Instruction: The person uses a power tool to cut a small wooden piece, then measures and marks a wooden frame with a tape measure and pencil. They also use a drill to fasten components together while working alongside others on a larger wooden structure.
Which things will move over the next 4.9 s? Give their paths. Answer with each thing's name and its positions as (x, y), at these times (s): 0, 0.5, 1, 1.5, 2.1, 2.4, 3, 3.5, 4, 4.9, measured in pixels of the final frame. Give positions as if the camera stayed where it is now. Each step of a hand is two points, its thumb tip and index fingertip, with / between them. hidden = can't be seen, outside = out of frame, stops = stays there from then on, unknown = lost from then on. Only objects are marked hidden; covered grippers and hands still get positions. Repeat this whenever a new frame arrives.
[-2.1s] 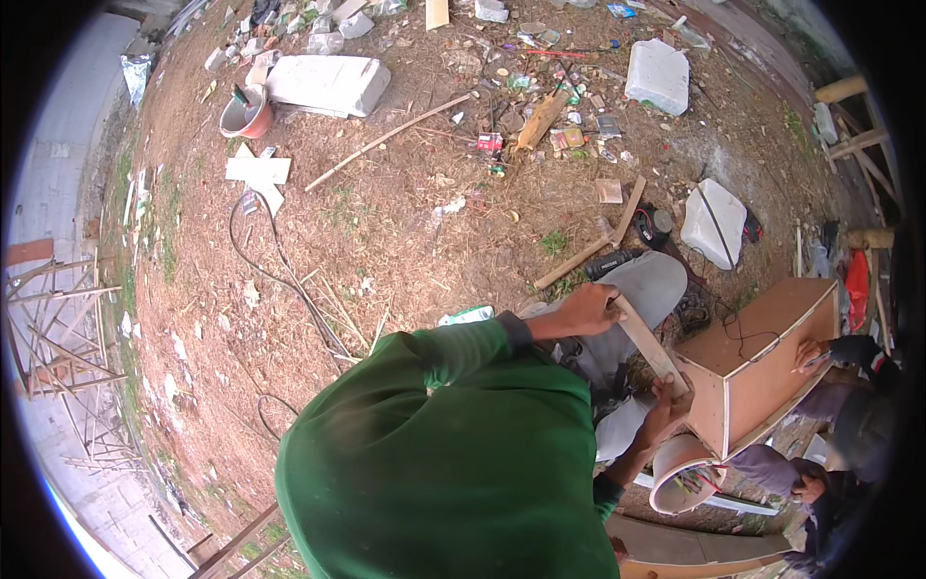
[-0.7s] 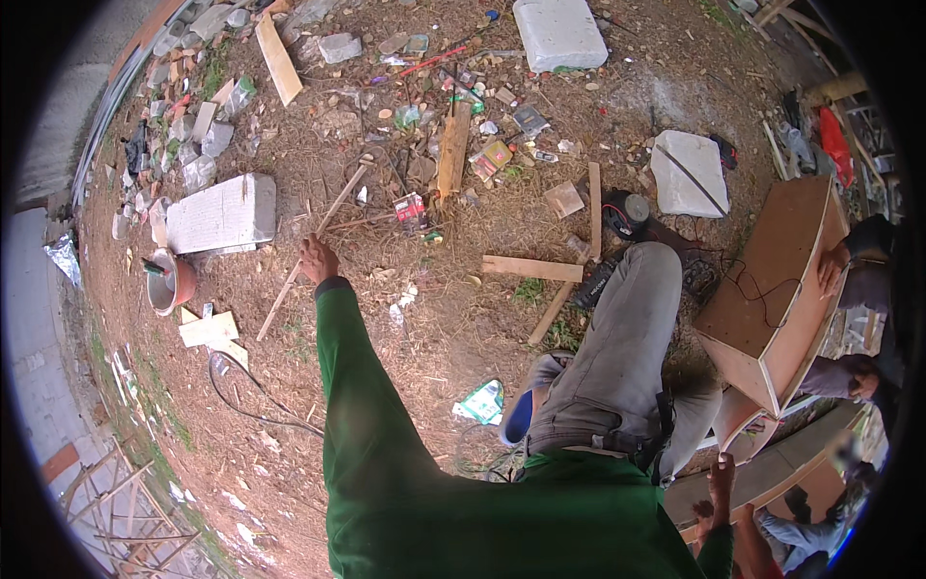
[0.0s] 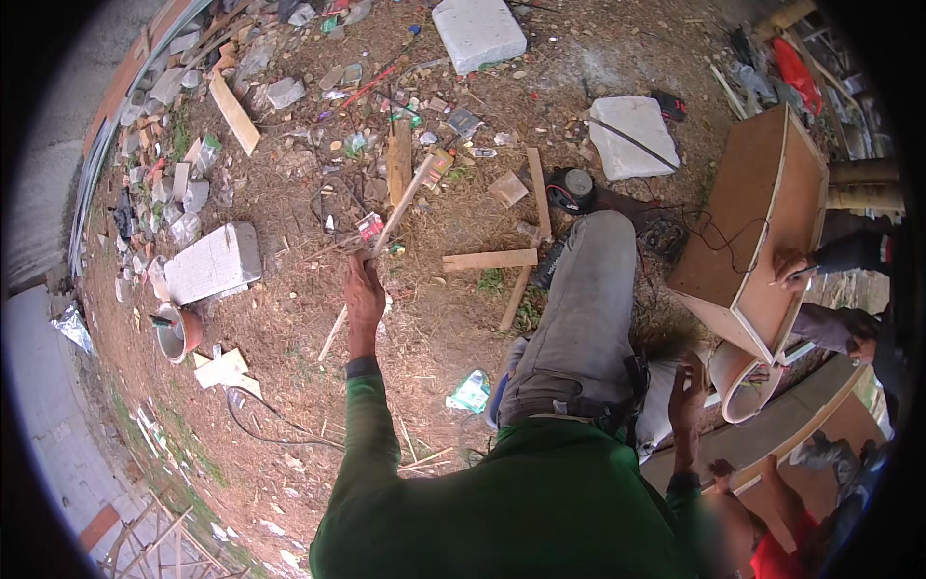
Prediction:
long thin wooden strip: (376, 253) (682, 377) (701, 318) (595, 365) (588, 370) stops
angle grinder: hidden (653, 446) (653, 446) (618, 435) (618, 436) (617, 436) (595, 478) (628, 424) (614, 416) (612, 414)
left hand: (369, 266)/(368, 256) (625, 332)/(644, 322) (695, 304)/(688, 296) (598, 370)/(601, 366) (575, 411)/(579, 408) (573, 417)/(573, 414) (557, 436)/(559, 433) (568, 440)/(574, 427) (557, 439)/(558, 425) (549, 430)/(552, 421)
right hand: (683, 371)/(690, 353) (685, 379)/(704, 370) (725, 410)/(734, 405) (593, 433)/(600, 448) (598, 433)/(594, 432) (594, 434)/(592, 433) (563, 491)/(576, 498) (610, 427)/(604, 416) (597, 418)/(590, 410) (589, 415)/(586, 416)

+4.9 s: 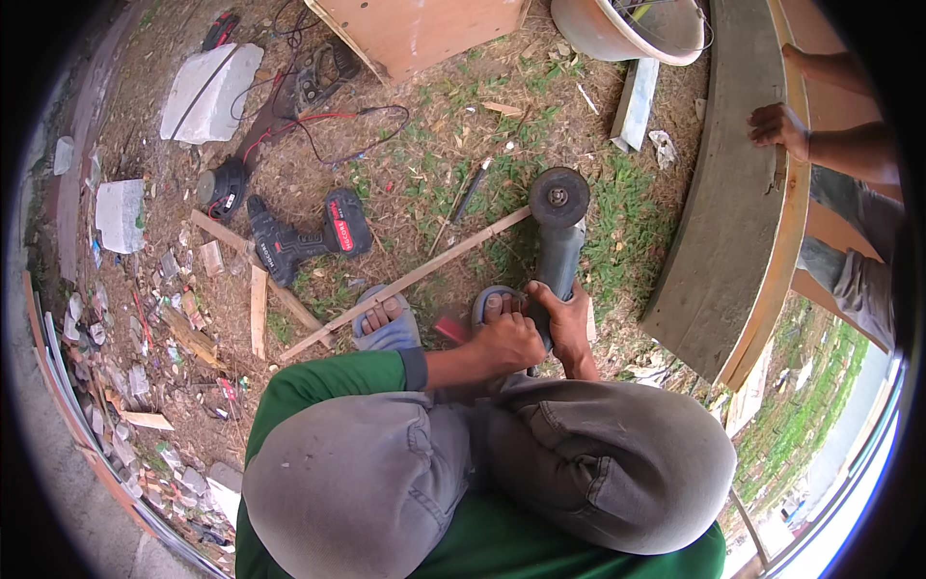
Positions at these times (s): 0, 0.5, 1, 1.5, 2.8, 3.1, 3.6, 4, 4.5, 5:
long thin wooden strip: (405, 281) (405, 281) (444, 262) (445, 259) (443, 267) (445, 259) (443, 256) (440, 258) (413, 244) (413, 244)
angle grinder: (558, 249) (569, 251) (598, 257) (580, 256) (574, 252) (580, 258) (580, 259) (578, 258) (595, 275) (578, 259)
left hand: (527, 346)/(515, 335) (534, 347)/(527, 329) (491, 248)/(493, 230) (494, 244)/(493, 229) (498, 253)/(498, 239) (497, 244)/(498, 234) (499, 239)/(497, 234) (496, 235)/(495, 233) (535, 296)/(532, 279) (539, 357)/(530, 331)
right hand: (533, 285)/(540, 284) (543, 288)/(554, 282) (581, 300)/(606, 281) (573, 295)/(600, 261) (569, 292)/(597, 258) (572, 300)/(601, 267) (571, 299)/(600, 269) (570, 299)/(599, 267) (577, 303)/(572, 299) (556, 287)/(559, 277)

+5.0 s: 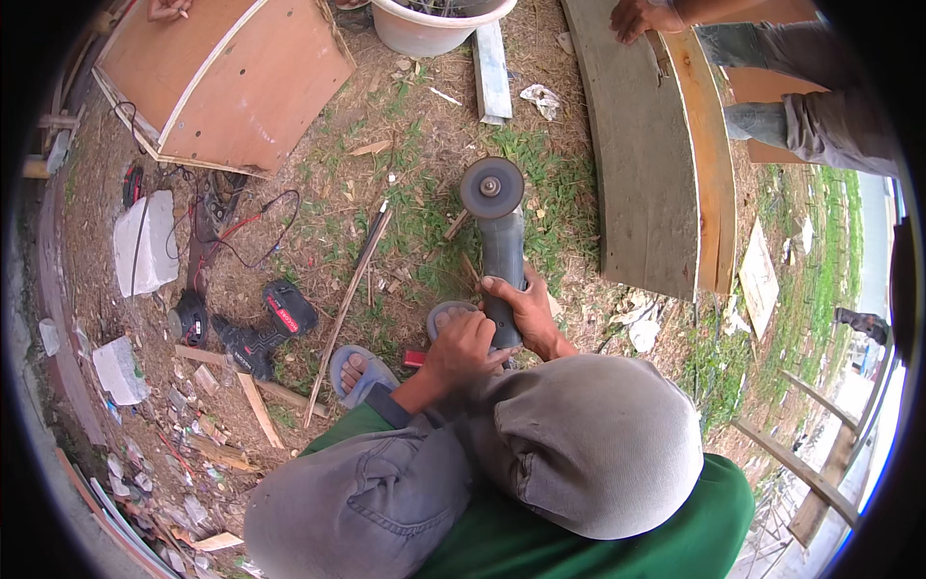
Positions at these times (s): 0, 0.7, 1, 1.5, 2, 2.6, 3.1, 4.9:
small thin wooden stick: (457, 223) (457, 223) (474, 204) (401, 227) (221, 290) (97, 292) (122, 295) (246, 41)
angle grinder: (501, 246) (517, 251) (551, 247) (554, 251) (557, 239) (552, 248) (549, 246) (563, 228)
plywood box with framed edges: (224, 80) (224, 80) (224, 80) (224, 80) (224, 80) (224, 80) (224, 80) (189, 48)
left hand: (510, 351)/(487, 332) (499, 335)/(484, 320) (459, 228)/(451, 223) (397, 268)/(401, 257) (242, 336)/(244, 320) (136, 345)/(138, 330) (166, 330)/(170, 316) (229, 137)/(213, 127)
right hand: (489, 282)/(494, 271) (505, 284)/(510, 272) (544, 272)/(537, 271) (552, 279)/(547, 282) (546, 297)/(573, 275) (537, 309)/(564, 279) (534, 304)/(572, 275) (290, 60)/(279, 38)

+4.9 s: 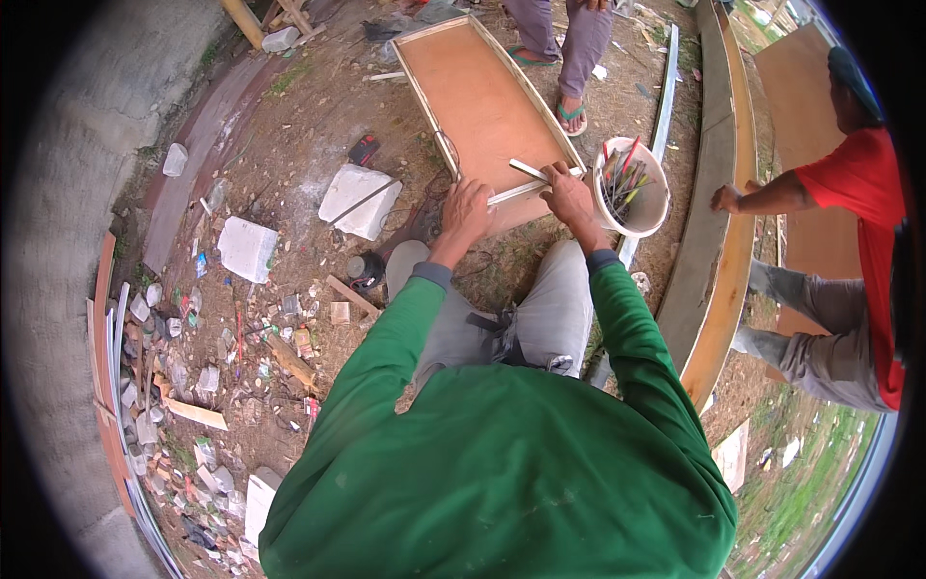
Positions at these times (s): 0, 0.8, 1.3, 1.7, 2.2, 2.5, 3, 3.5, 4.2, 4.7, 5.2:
small thin wooden stick: (532, 172) (553, 212) (544, 206) (533, 202) (530, 202) (528, 199) (525, 194) (519, 197) (530, 189) (529, 187) (529, 198)
plywood box with framed edges: (482, 119) (496, 158) (505, 186) (510, 197) (508, 199) (506, 184) (498, 154) stops
left hand: (495, 214)/(490, 201) (509, 257)/(502, 242) (477, 189)/(475, 175) (502, 204)/(503, 195) (499, 203)/(500, 197) (497, 201)/(497, 196) (499, 198)/(498, 192) (413, 236)/(394, 232) (432, 256)/(408, 249) (432, 259)/(410, 250) (423, 269)/(403, 255)
right hand: (543, 197)/(545, 180) (562, 238)/(563, 212) (550, 223)/(555, 209) (536, 220)/(545, 213) (532, 220)/(541, 208) (531, 216)/(544, 203) (527, 204)/(538, 198) (521, 210)/(538, 204) (531, 196)/(536, 196) (531, 199)/(539, 199) (531, 208)/(539, 206)

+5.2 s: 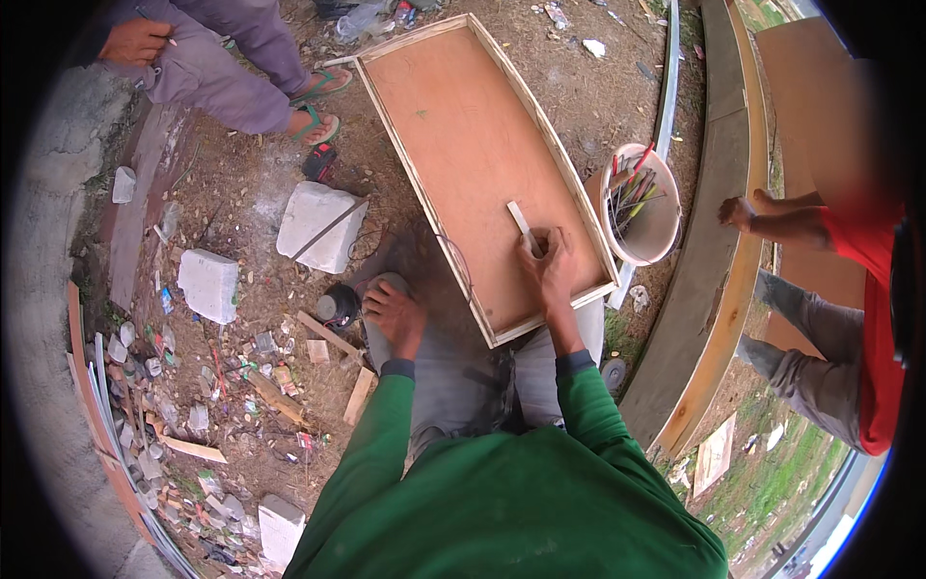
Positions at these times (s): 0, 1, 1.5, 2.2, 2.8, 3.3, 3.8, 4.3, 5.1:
small thin wooden stick: (524, 227) (512, 221) (504, 207) (507, 206) (631, 258) (613, 308) (619, 302) (621, 297) (623, 290)
left hand: (402, 298)/(378, 286) (391, 285)/(370, 286) (398, 270)/(371, 266) (498, 238)/(512, 216) (425, 266)/(422, 241) (410, 328)/(400, 314) (422, 320)/(411, 310) (382, 383)/(376, 382) (385, 342)/(365, 339)
right hand: (527, 239)/(536, 238) (514, 234)/(527, 234) (506, 219)/(522, 211) (512, 224)/(520, 219) (615, 277)/(627, 276) (606, 317)/(610, 318) (609, 303)/(621, 308) (618, 280)/(626, 288) (614, 295)/(628, 300)

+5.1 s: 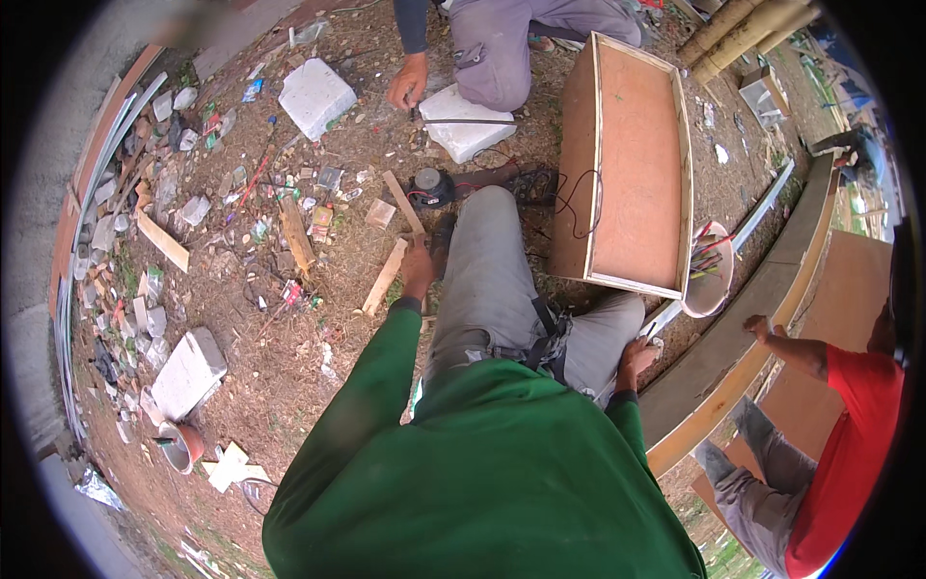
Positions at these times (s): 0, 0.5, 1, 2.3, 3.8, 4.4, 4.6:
small thin wooden stick: (650, 334) (640, 341) (622, 345) hidden hidden hidden hidden
left hand: (438, 251)/(421, 238) (428, 192)/(420, 192) (479, 175)/(476, 171) (632, 144)/(627, 116) (421, 343)/(390, 341) (425, 393)/(389, 379) (445, 415)/(417, 394)
right hand: (642, 334)/(647, 346) (631, 342)/(636, 349) (616, 346)/(617, 350) (700, 160)/(706, 156) (613, 230)/(624, 218) stops

